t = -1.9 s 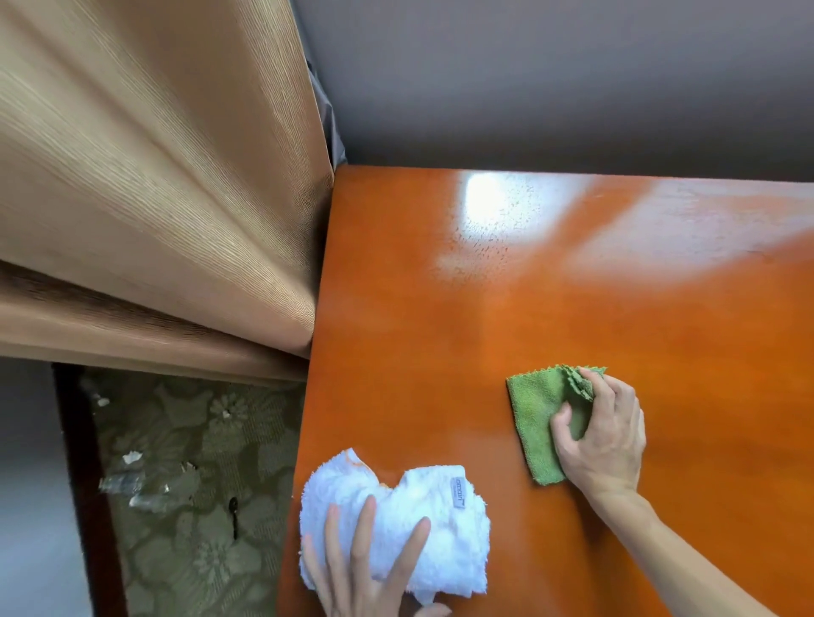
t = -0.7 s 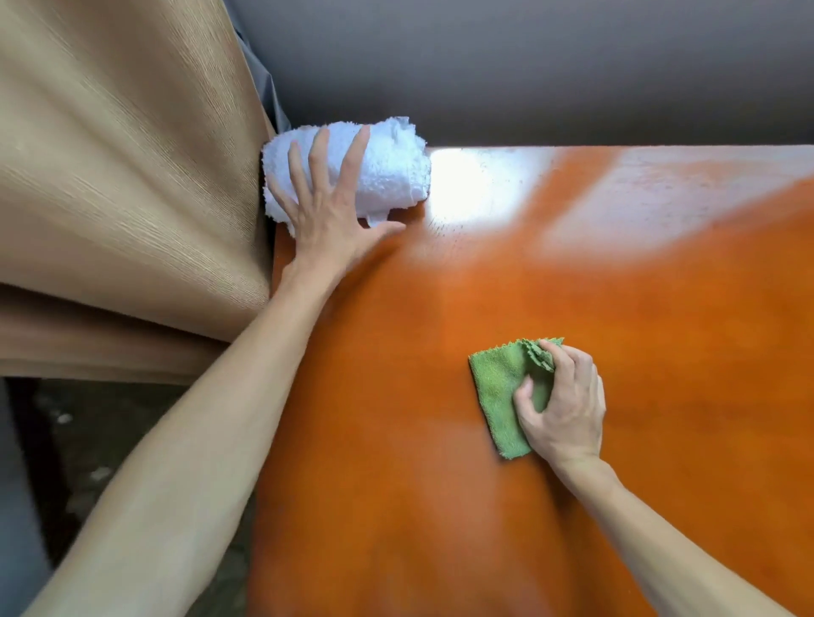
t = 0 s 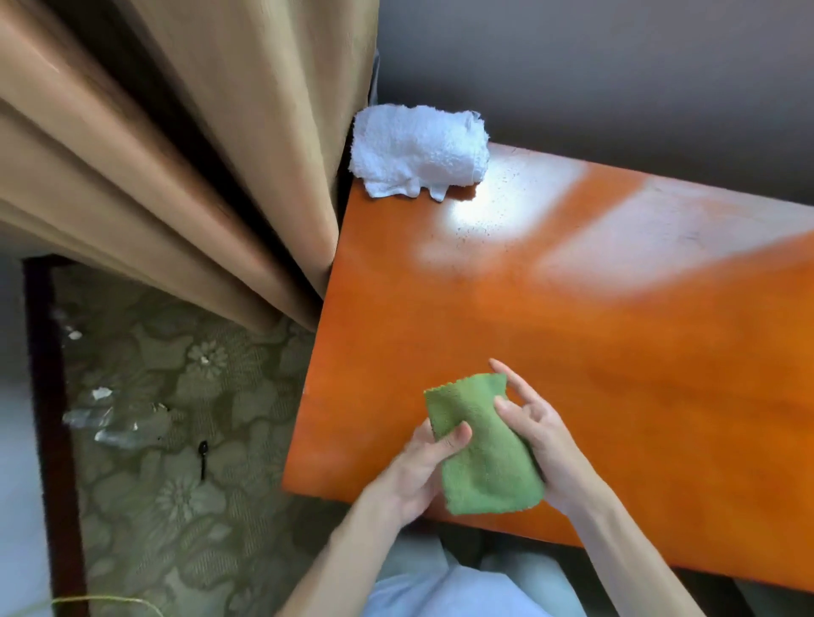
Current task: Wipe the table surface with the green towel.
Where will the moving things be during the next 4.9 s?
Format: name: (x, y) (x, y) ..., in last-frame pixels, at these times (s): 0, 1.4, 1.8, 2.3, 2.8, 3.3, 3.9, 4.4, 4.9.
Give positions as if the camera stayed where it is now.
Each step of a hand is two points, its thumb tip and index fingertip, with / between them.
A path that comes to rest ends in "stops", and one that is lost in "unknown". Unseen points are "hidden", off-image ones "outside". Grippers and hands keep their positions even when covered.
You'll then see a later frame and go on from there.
green towel: (485, 445) (326, 442) (331, 445) (551, 482) (309, 446) (530, 470) (446, 453) (407, 439) (748, 522)
left hand: (483, 427)/(482, 408) (355, 433)/(333, 395) (362, 435)/(337, 399) (587, 498)/(576, 451) (331, 433)/(304, 401) (563, 470)/(540, 427) (479, 448)/(455, 409) (438, 422)/(409, 390) (789, 536)/(759, 482)
right hand: (489, 402)/(484, 363) (522, 447)/(524, 405) (521, 448)/(526, 405) (628, 463)/(632, 425) (603, 473)/(609, 434) (625, 474)/(628, 437) (714, 487)/(727, 456) (717, 488)/(728, 456) (800, 511)/(808, 475)

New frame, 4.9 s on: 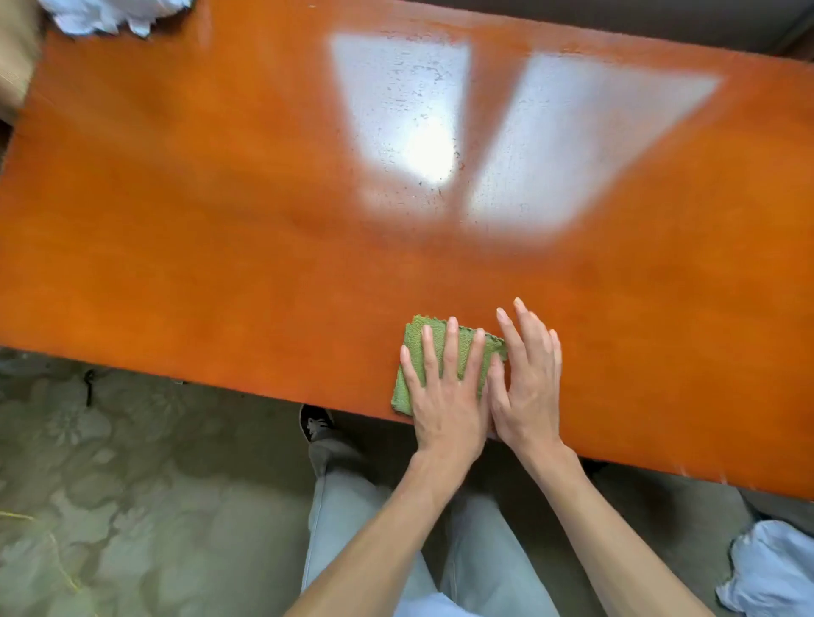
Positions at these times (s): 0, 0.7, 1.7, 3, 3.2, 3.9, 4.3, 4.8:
green towel: (449, 369) (132, 292) (364, 318) (462, 347) (364, 335) (711, 394) (587, 320) (770, 430)
left hand: (486, 380)/(469, 328) (162, 270)/(130, 249) (400, 314)/(373, 278) (496, 341)/(465, 305) (394, 318)/(357, 294) (755, 416)/(756, 369) (625, 321)/(598, 282) (813, 467)/(813, 418)
right hand: (494, 350)/(502, 309) (550, 351)/(570, 316) (670, 369)/(682, 328) (728, 375)/(742, 339) (729, 374)/(741, 337) (784, 391)/(767, 353) outside outside

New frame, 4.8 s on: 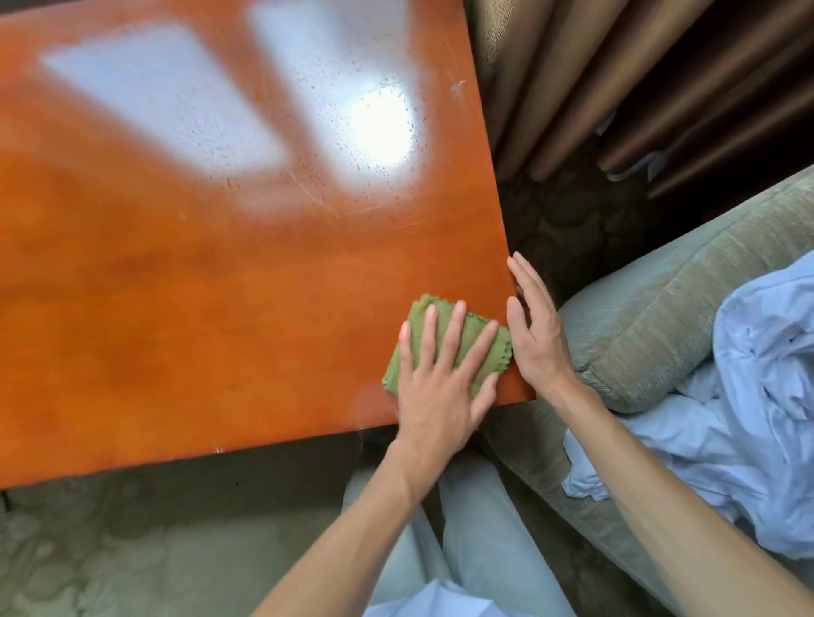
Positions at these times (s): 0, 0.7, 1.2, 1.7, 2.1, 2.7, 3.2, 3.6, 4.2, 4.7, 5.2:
green towel: (446, 350) (473, 341) (250, 237) (366, 257) (402, 174) (415, 28) (424, 86) (405, 17) (374, 170) outside (377, 184)
left hand: (488, 373)/(483, 323) (522, 347)/(505, 298) (289, 231)/(271, 196) (395, 285)/(410, 241) (431, 197)/(425, 147) (434, 68)/(453, 39) (440, 128)/(460, 93) (424, 63)/(444, 34) (390, 214)/(414, 172) outside (394, 228)/(418, 184)
right hand: (514, 298)/(510, 260) (521, 292)/(510, 262) (461, 282)/(457, 238) (446, 278)/(444, 239) (451, 281)/(446, 240) (452, 284)/(447, 238) (458, 189)/(467, 150) (457, 189)/(470, 148) (463, 184)/(474, 146) stops

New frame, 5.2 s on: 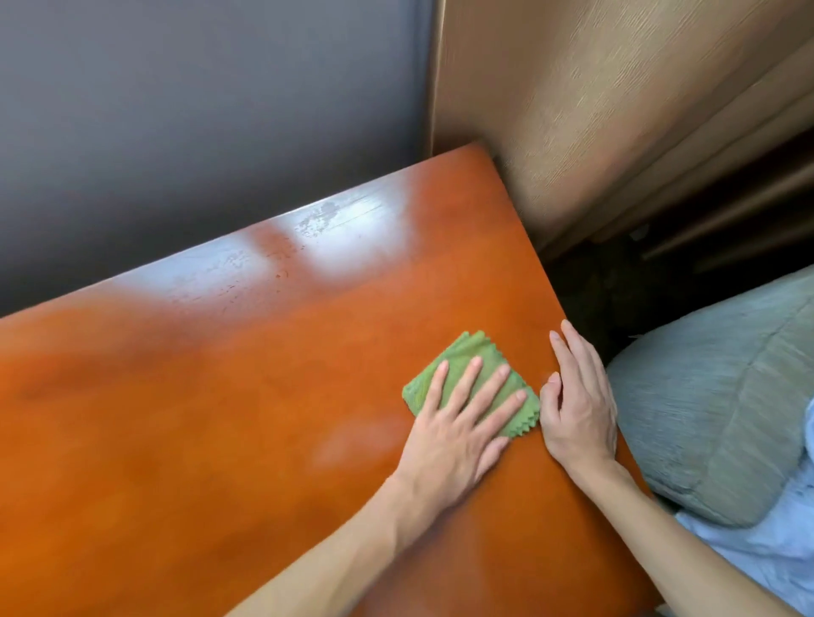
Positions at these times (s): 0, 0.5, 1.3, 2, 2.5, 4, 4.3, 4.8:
green towel: (471, 389) (349, 211) (242, 265) (221, 374) (301, 248) (132, 334) (173, 289) (36, 394)
left hand: (504, 436)/(516, 386) (391, 222)/(380, 184) (288, 277)/(275, 240) (269, 386)/(254, 345) (346, 252)/(322, 214) (174, 360)/(180, 316) (213, 324)/(221, 281) (83, 420)/(91, 375)
right hand: (554, 375)/(553, 333) (552, 378)/(555, 334) (416, 378)/(419, 330) (417, 378)/(419, 329) (417, 378)/(419, 330) (277, 404)/(280, 356) stops

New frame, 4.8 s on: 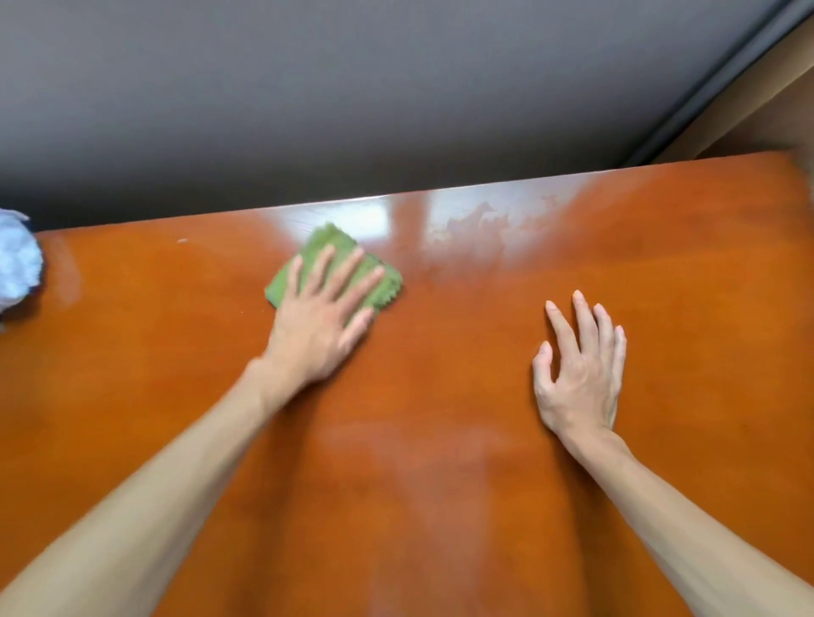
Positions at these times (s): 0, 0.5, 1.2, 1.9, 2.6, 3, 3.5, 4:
green towel: (333, 275) (428, 329) (335, 259) (370, 512) (256, 229) (275, 389) (276, 436) (214, 239)
left hand: (366, 310)/(373, 272) (464, 374)/(471, 331) (374, 286)/(375, 243) (376, 576)/(412, 536) (287, 260)/(302, 220) (303, 441)/(324, 397) (299, 490)/(323, 445) (251, 277)/(265, 238)
right hand: (548, 344)/(557, 302) (548, 345)/(555, 303) (513, 354)/(521, 308) (467, 364)/(471, 320) (354, 376)/(362, 331) stops

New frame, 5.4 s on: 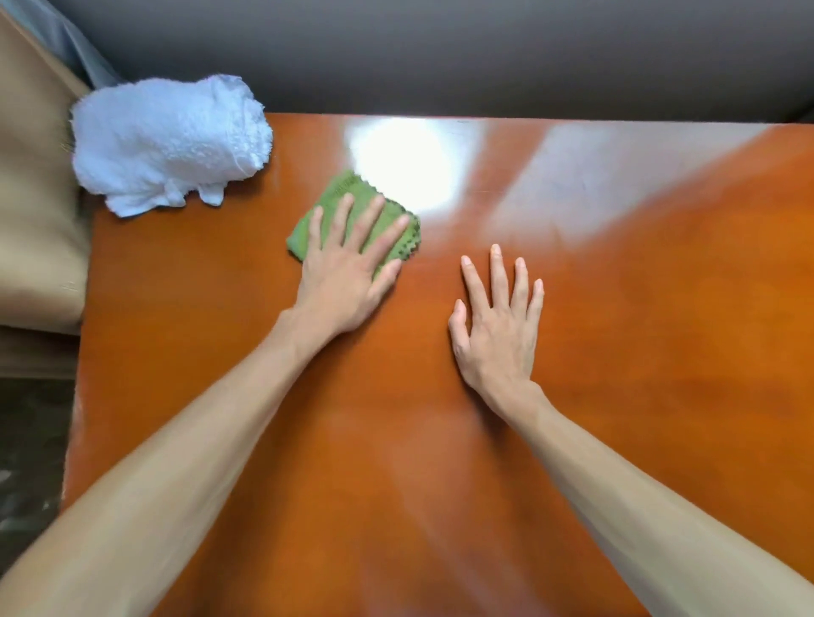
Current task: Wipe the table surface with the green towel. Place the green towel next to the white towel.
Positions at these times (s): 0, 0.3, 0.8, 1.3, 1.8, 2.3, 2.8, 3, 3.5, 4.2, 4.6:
white towel: (170, 141) (170, 141) (170, 141) (170, 141) (170, 141) (181, 145) (186, 149) (216, 157) (356, 222) (342, 197) (331, 176)
green towel: (354, 225) (343, 410) (300, 263) (301, 229) (225, 402) (181, 340) (188, 363) (178, 355) (173, 129) (155, 242) (185, 192)
left hand: (395, 263)/(398, 223) (385, 446)/(390, 396) (337, 302)/(347, 261) (333, 277)/(349, 238) (264, 441)/(278, 388) (226, 359)/(224, 311) (232, 381)/(229, 332) (223, 372)/(221, 326) (220, 150)/(218, 113) (198, 275)/(205, 232) (227, 231)/(234, 193)
right hand: (463, 305)/(471, 261) (462, 306)/(472, 261) (462, 304)/(473, 258) (463, 302)/(474, 258) (463, 303)/(476, 261) (152, 119)/(262, 136) (149, 108)/(233, 133) (209, 141)/(224, 140) (364, 209)/(370, 208) (357, 187)/(348, 177) (344, 170)/(337, 160)

